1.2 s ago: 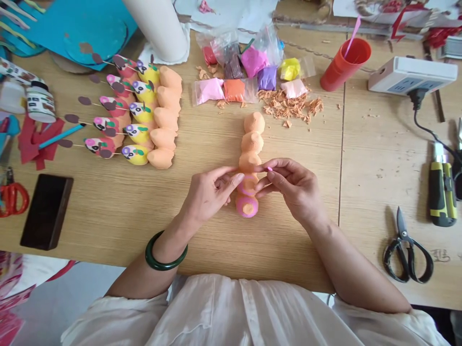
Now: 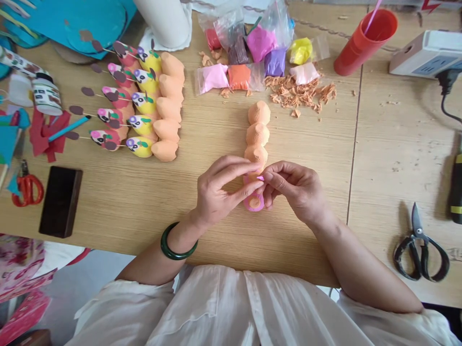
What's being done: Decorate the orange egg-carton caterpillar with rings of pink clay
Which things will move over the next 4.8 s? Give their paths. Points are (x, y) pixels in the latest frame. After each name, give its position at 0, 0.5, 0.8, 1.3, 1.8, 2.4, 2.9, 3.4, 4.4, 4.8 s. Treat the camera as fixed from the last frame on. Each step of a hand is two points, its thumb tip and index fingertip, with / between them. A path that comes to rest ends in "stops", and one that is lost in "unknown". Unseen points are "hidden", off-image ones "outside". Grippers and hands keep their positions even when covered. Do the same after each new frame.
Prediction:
small piece of pink clay: (261, 178) (261, 179) (262, 180) (261, 179) (259, 177) (260, 178) (260, 180) (252, 171) hidden hidden
left hand: (261, 181)/(262, 168) (262, 181)/(261, 175) (263, 183)/(261, 175) (262, 182)/(262, 174) (258, 178)/(260, 178) (263, 181)/(260, 176) (263, 183)/(260, 178) (254, 174)/(255, 172) (250, 166)/(247, 152) (250, 162)/(247, 148)
right hand: (260, 172)/(262, 181) (261, 170)/(262, 187) (260, 172)/(263, 188) (260, 172)/(263, 189) (259, 172)/(261, 189) (260, 171)/(259, 185) (261, 172)/(261, 188) (269, 164)/(272, 167) (271, 152)/(275, 166) (276, 153)/(279, 161)

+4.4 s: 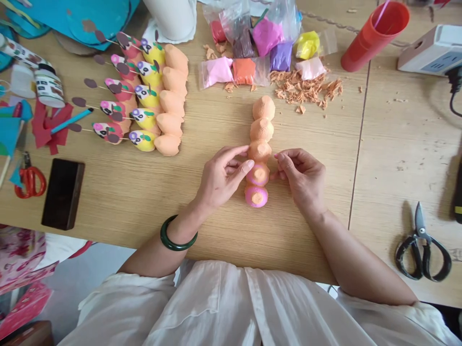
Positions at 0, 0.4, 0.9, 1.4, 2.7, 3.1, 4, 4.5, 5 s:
black smartphone: (63, 194) (63, 194) (63, 194) (63, 191) (139, 188) (139, 188) (130, 191) (107, 192) (104, 200)
left hand: (253, 162)/(249, 148) (253, 158)/(249, 144) (105, 180)/(57, 167) (81, 194)/(47, 192) (152, 197)/(116, 176) (153, 198)/(117, 176) (146, 197)/(103, 175) (124, 194)/(73, 176) (125, 193)/(78, 170)

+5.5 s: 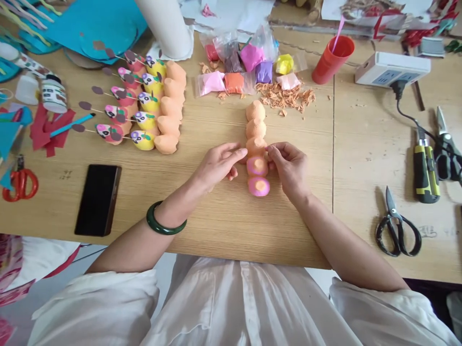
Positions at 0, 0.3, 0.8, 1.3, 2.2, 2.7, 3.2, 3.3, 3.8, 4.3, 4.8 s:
orange egg-carton strip with pink clay rings: (256, 146) (260, 141) (253, 134) (252, 139) (251, 142) stops
left hand: (248, 151)/(245, 151) (271, 147)/(259, 161) (270, 145)/(262, 155) (269, 152)/(264, 163) (271, 151)/(267, 162) (268, 155)/(261, 158) (267, 154)/(261, 160) (268, 157)/(261, 161) (267, 155)/(265, 158) (269, 157)/(264, 158) (268, 157)/(260, 158)
right hand: (264, 142)/(269, 153) (278, 141)/(276, 152) (281, 146)/(276, 152) (270, 155)/(269, 154) (265, 163)/(262, 160) (272, 147)/(268, 161) (268, 149)/(270, 165) stops

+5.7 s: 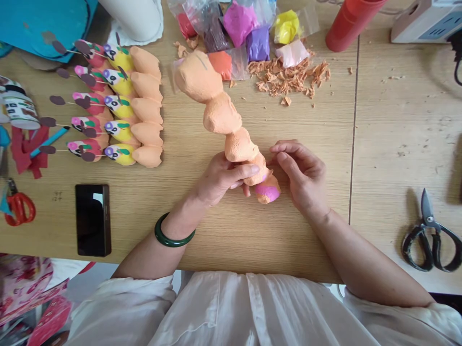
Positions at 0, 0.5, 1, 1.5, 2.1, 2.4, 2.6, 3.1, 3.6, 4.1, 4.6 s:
orange egg-carton strip with pink clay rings: (240, 145) (239, 143) (243, 146) (244, 147) (249, 140) (246, 147) (241, 150) stops
small piece of pink clay: hidden hidden hidden hidden (293, 148) (290, 148) (289, 147) (264, 167) stops
left hand: (265, 169)/(256, 170) (258, 165)/(254, 169) (269, 165)/(254, 169) (251, 151)/(220, 173) (269, 171)/(266, 154) (263, 171)/(268, 157) (260, 166)/(261, 158) (265, 170)/(267, 160) (264, 172)/(267, 162) stops
right hand: (275, 152)/(272, 155) (261, 165)/(266, 174) (268, 159)/(267, 160) (269, 161)/(264, 163) (285, 146)/(283, 147) (279, 161)/(271, 163) (282, 149)/(282, 147) (265, 165)/(263, 145) (266, 166)/(267, 173) stops

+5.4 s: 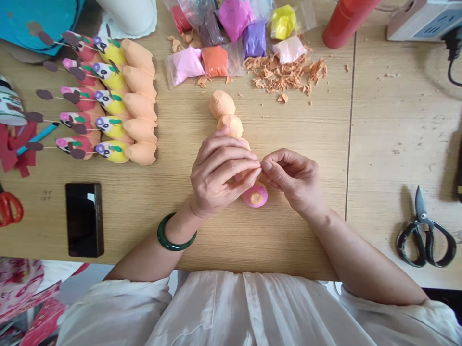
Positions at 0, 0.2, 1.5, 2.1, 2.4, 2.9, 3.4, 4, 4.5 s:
orange egg-carton strip with pink clay rings: (239, 149) (239, 149) (248, 154) (251, 151) (238, 143) (225, 148) (228, 153) (216, 152) (179, 139)
small piece of pink clay: (261, 165) (271, 152) (262, 159) (273, 157) (288, 142) (262, 202) stops
left hand: (260, 164)/(256, 164) (258, 160)/(254, 160) (254, 164)/(243, 167) (259, 169)/(247, 166) (245, 161)/(235, 158) (251, 159)/(235, 167) (253, 163)/(239, 169) (248, 158)/(228, 166) (213, 134)/(195, 150)
right hand: (261, 161)/(264, 172) (269, 147)/(271, 155) (263, 152)/(266, 163) (279, 145)/(276, 161) (293, 125)/(288, 150) (264, 158)/(264, 167) (258, 166)/(255, 169) (274, 157)/(265, 157) (267, 201)/(267, 201)

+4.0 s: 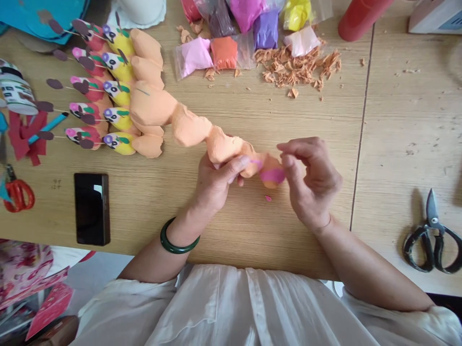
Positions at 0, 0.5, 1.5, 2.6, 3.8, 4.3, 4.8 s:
orange egg-carton strip with pink clay rings: (224, 146) (188, 131) (164, 125) (233, 150) (230, 142) (231, 140) (234, 138)
small piece of pink clay: (268, 198) (268, 197) hidden (254, 173) hidden hidden hidden
left hand: (256, 153)/(235, 161) (221, 128)/(202, 144) (199, 120)/(190, 142) (259, 169)/(251, 140) (269, 184)/(244, 135) unknown
right hand: (282, 153)/(273, 153) (271, 198)/(271, 198) (269, 126)/(259, 119) (256, 166)/(261, 180) (255, 168)/(255, 181) (254, 167)/(257, 179) (259, 164)/(257, 176)

